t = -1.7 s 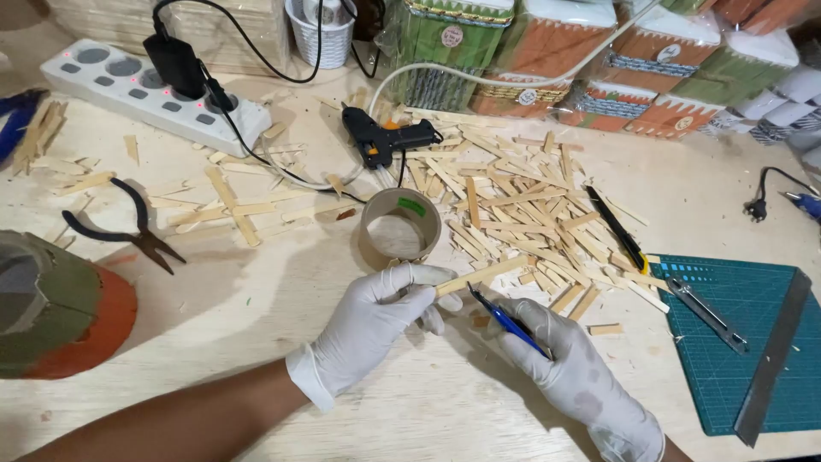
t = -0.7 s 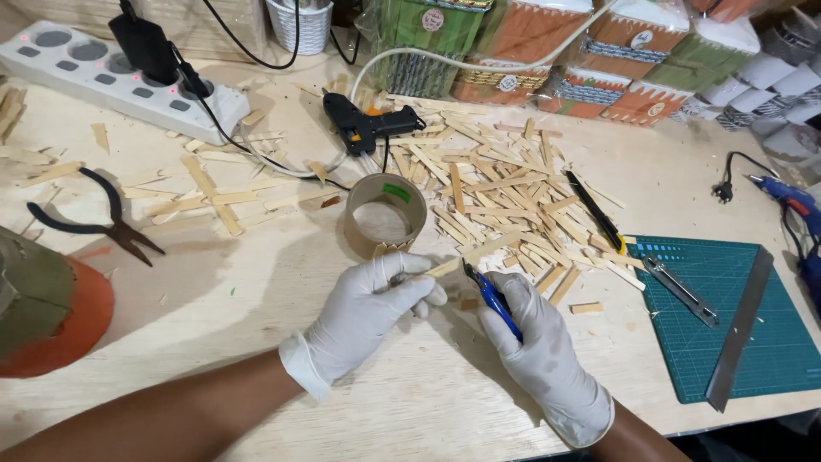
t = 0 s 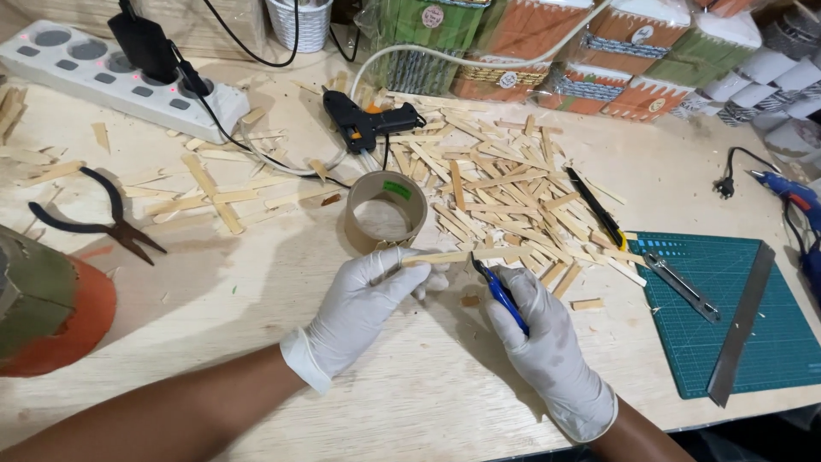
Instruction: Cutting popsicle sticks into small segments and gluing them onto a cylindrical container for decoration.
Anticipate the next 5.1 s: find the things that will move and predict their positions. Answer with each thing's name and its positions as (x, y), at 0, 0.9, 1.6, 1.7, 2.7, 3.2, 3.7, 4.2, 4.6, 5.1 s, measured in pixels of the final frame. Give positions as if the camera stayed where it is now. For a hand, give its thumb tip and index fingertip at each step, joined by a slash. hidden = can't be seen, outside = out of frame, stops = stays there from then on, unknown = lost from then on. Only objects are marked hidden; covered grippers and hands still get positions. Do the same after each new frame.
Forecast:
left hand: (424, 269)/(442, 263) (416, 260)/(436, 274) (418, 266)/(437, 271) (421, 268)/(440, 275) (442, 291)/(453, 276) (451, 295)/(453, 267) (442, 271)/(450, 269) (427, 276)/(443, 287) (400, 249)/(444, 262) (444, 280)/(446, 294)
right hand: (491, 303)/(490, 278) (499, 305)/(500, 305) (498, 306)/(495, 288) (497, 304)/(489, 272) (488, 300)/(483, 283) (489, 299)/(489, 274) (489, 299)/(480, 281) (497, 304)/(484, 294) (498, 305)/(484, 303) (490, 302)/(483, 286)

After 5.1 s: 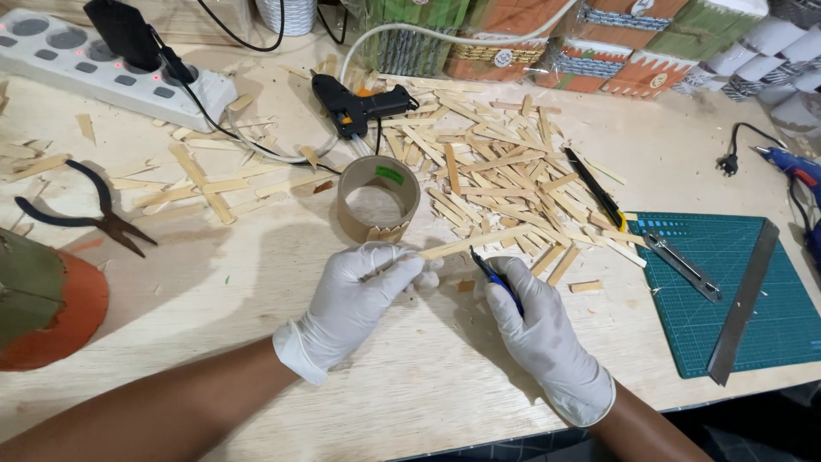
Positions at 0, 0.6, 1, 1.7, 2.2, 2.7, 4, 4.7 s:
blue-handled flush cutters: (495, 280) (501, 286) (504, 285) (503, 291) (526, 208) (507, 233) (483, 300) (476, 296)
wooden popsicle stick: (470, 243) (478, 251) (478, 250) (459, 225) (453, 248) (436, 265) (456, 259) (446, 247)
left hand: (436, 264)/(439, 279) (442, 275)/(445, 282) (434, 272)/(442, 282) (399, 252)/(420, 268) (414, 273)/(430, 279) (399, 239)/(437, 289) (422, 279)/(411, 293) (413, 269)/(419, 280)
right hand: (485, 286)/(479, 270) (491, 289)/(487, 287) (494, 286)/(492, 279) (490, 293)/(502, 283) (499, 219)/(497, 220) (466, 262)/(473, 255) (478, 312)/(472, 285) (469, 309)/(474, 294)

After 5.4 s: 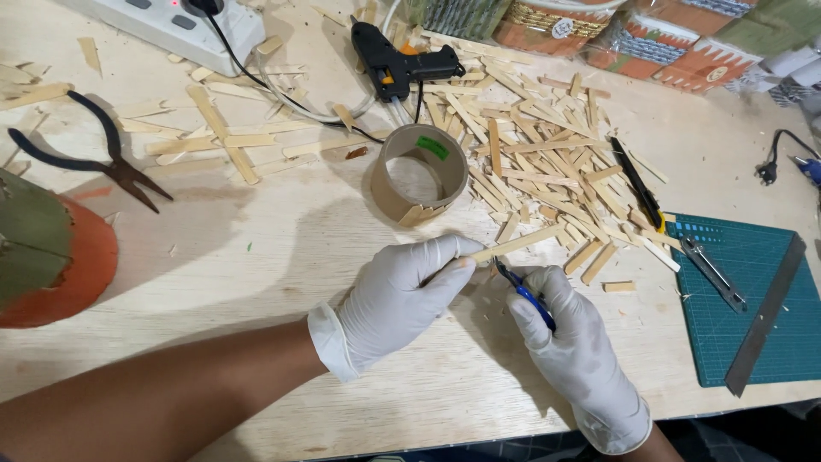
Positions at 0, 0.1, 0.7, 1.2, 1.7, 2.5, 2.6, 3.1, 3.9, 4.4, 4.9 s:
blue-handled flush cutters: (522, 290) (522, 289) (523, 290) (525, 294) (524, 294) (523, 297) (522, 292) (577, 189) (557, 224) (563, 223) (544, 300)
wooden popsicle stick: (507, 246) (507, 246) (510, 247) (515, 254) (522, 256) (515, 261) (508, 247) (507, 227) (516, 245) (518, 248) (489, 262)
left hand: (470, 265)/(480, 278) (469, 262)/(474, 280) (470, 264)/(469, 291) (473, 269)/(493, 273) (474, 276)/(492, 258) (471, 273)/(491, 257) (466, 266)/(486, 257) (461, 256)/(474, 255) (465, 271)/(487, 253) (483, 274)/(485, 286) (467, 265)/(460, 294)
right hand: (515, 303)/(527, 306) (513, 303)/(525, 298) (510, 302)/(513, 270) (512, 302)/(505, 282) (510, 300)/(513, 285) (499, 297)/(508, 281) (498, 295)/(513, 265) (551, 217)/(551, 185) (540, 230)/(531, 263) (534, 234)/(530, 253) (507, 266)/(514, 282)

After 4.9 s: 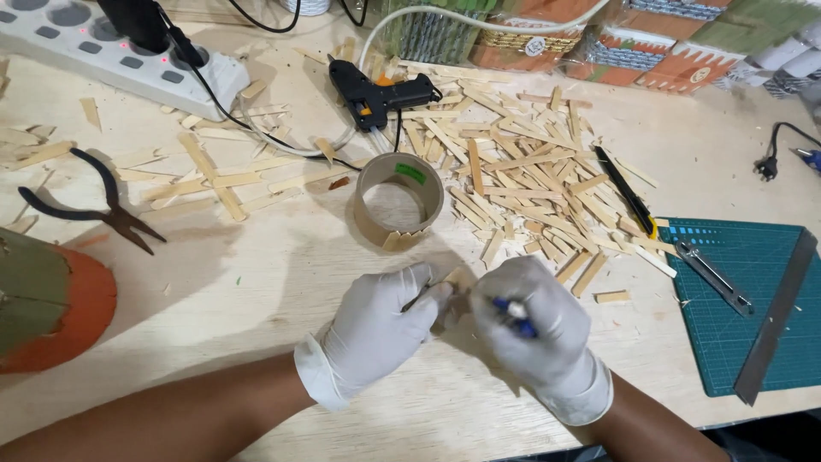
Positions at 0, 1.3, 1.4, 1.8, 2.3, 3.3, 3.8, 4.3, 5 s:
blue-handled flush cutters: (516, 317) (539, 239) (540, 241) (530, 253) (496, 270) (531, 249) (526, 261) (534, 253) (489, 285)
wooden popsicle stick: (463, 281) (506, 253) (503, 256) (497, 275) (458, 284) (438, 270) (470, 290) (469, 289) (436, 275)
left hand: (443, 285)/(438, 314) (443, 310)/(447, 305) (442, 307)/(448, 296) (443, 290)/(455, 275) (456, 305)/(457, 268) (436, 277)/(428, 276) (447, 300)/(447, 303) (465, 318)/(454, 293) (443, 275)/(442, 280)
right hand: (480, 284)/(484, 300) (514, 249)/(510, 267) (514, 254)/(505, 270) (498, 265)/(505, 289) (480, 287)/(478, 288) (529, 261)/(499, 214) (496, 291)/(477, 279) (491, 276)/(488, 265) (487, 299)/(473, 288)

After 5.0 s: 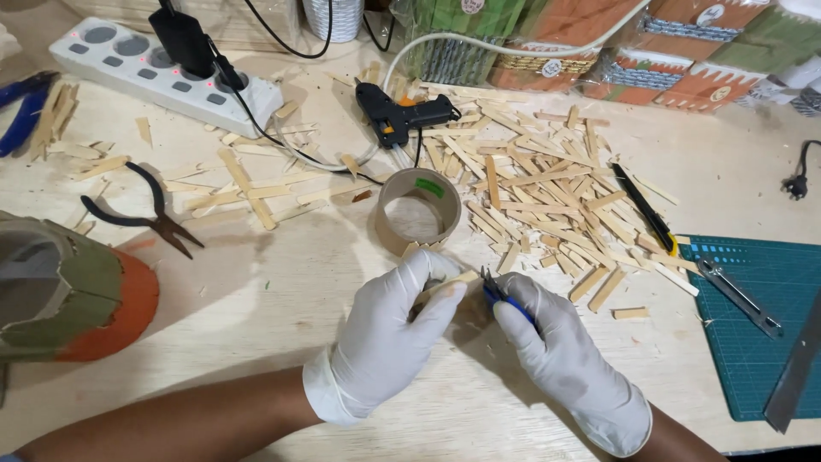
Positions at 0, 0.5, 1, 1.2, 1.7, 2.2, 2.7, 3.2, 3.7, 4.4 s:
blue-handled flush cutters: (503, 296) (500, 305) (498, 306) (498, 307) (503, 319) (502, 294) (500, 307) (497, 314) stops
wooden popsicle stick: (452, 284) (449, 287) (448, 290) (448, 290) (453, 305) (447, 299) stops
left hand: (458, 284)/(457, 288) (459, 290)/(460, 290) (456, 294)/(465, 287) (458, 294)/(464, 289) (462, 308)/(462, 314) (457, 299)/(447, 314) (454, 290)/(441, 308) (451, 297)/(454, 301) (453, 300)/(453, 305) (455, 296)/(450, 310)
right hand: (501, 309)/(487, 299) (495, 314)/(486, 313) (495, 313)/(483, 323) (493, 317)/(483, 314) (486, 321)/(488, 320) (496, 305)/(492, 305) (489, 318)/(477, 311) (486, 325)/(495, 318) (486, 327)/(491, 312) (485, 324)/(501, 313)

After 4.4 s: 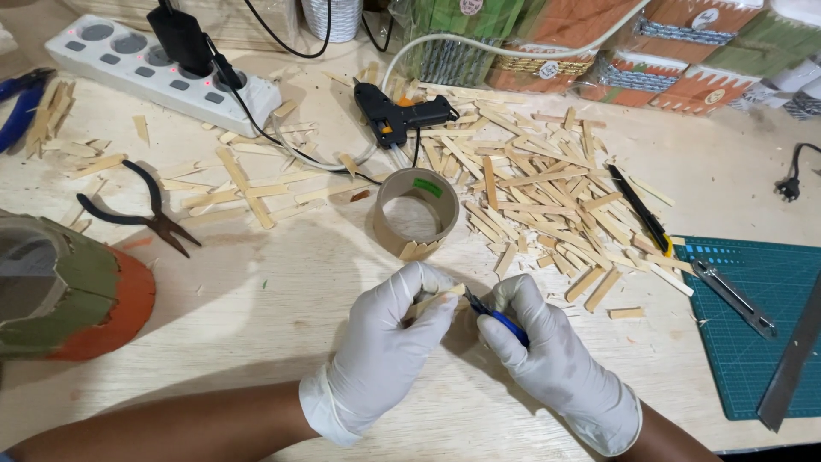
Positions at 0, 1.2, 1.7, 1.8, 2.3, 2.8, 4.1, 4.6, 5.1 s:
blue-handled flush cutters: (495, 316) (517, 279) (494, 307) (494, 308) (494, 311) (494, 311) (483, 304) (519, 343) (569, 262)
wooden popsicle stick: (441, 296) (442, 303) (438, 287) (439, 287) (439, 292) (439, 291) (436, 298) (447, 298) (460, 298)
left hand: (454, 296)/(449, 310) (455, 301)/(445, 318) (451, 284)/(437, 306) (451, 288)/(439, 307) (451, 293)/(450, 301) (450, 291)/(443, 305) (423, 304)/(409, 287) (446, 271)/(476, 311) (460, 306)/(463, 307)
right hand: (483, 324)/(499, 314) (509, 285)/(493, 308) (479, 315)/(475, 290) (481, 317)/(487, 308) (478, 320)/(486, 305) (478, 319)/(500, 312) (461, 314)/(495, 292) (495, 323)/(526, 331) (551, 269)/(577, 257)

